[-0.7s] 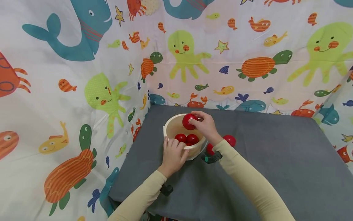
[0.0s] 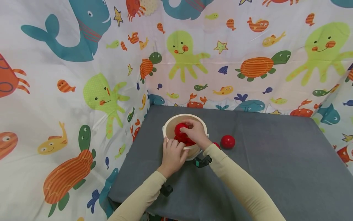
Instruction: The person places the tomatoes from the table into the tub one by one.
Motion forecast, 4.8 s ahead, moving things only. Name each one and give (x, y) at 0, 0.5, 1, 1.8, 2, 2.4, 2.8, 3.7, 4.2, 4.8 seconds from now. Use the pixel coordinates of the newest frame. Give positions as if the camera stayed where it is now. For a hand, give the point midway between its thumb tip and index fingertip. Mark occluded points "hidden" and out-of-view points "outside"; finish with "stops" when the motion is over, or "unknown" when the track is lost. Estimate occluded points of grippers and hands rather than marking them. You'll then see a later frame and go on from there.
red tomato: (181, 130) (180, 137) stops
right hand: (183, 124) (182, 125) (190, 120) (239, 113) (240, 119) (236, 129) (232, 136) (229, 138) stops

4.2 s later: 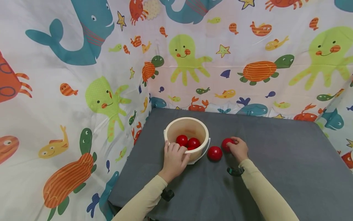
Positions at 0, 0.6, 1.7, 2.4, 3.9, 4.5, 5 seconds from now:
red tomato: (228, 145) (227, 144) (232, 145) (225, 127) (184, 136) (185, 137) (192, 137)
right hand: (230, 140) (230, 140) (234, 139) (228, 122) (185, 131) stops

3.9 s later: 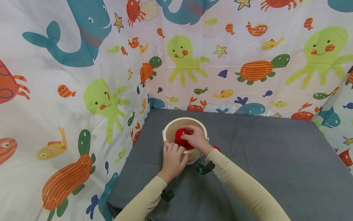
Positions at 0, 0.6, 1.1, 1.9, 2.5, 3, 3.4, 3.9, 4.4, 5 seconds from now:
red tomato: (183, 136) (183, 137) (190, 137) stops
right hand: (183, 131) (184, 131) (185, 130) (227, 132) (233, 147) (224, 149) (217, 148) (214, 148) (214, 148) (218, 146)

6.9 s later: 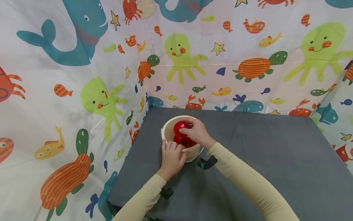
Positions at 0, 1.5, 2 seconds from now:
red tomato: (181, 129) (174, 136) (174, 136)

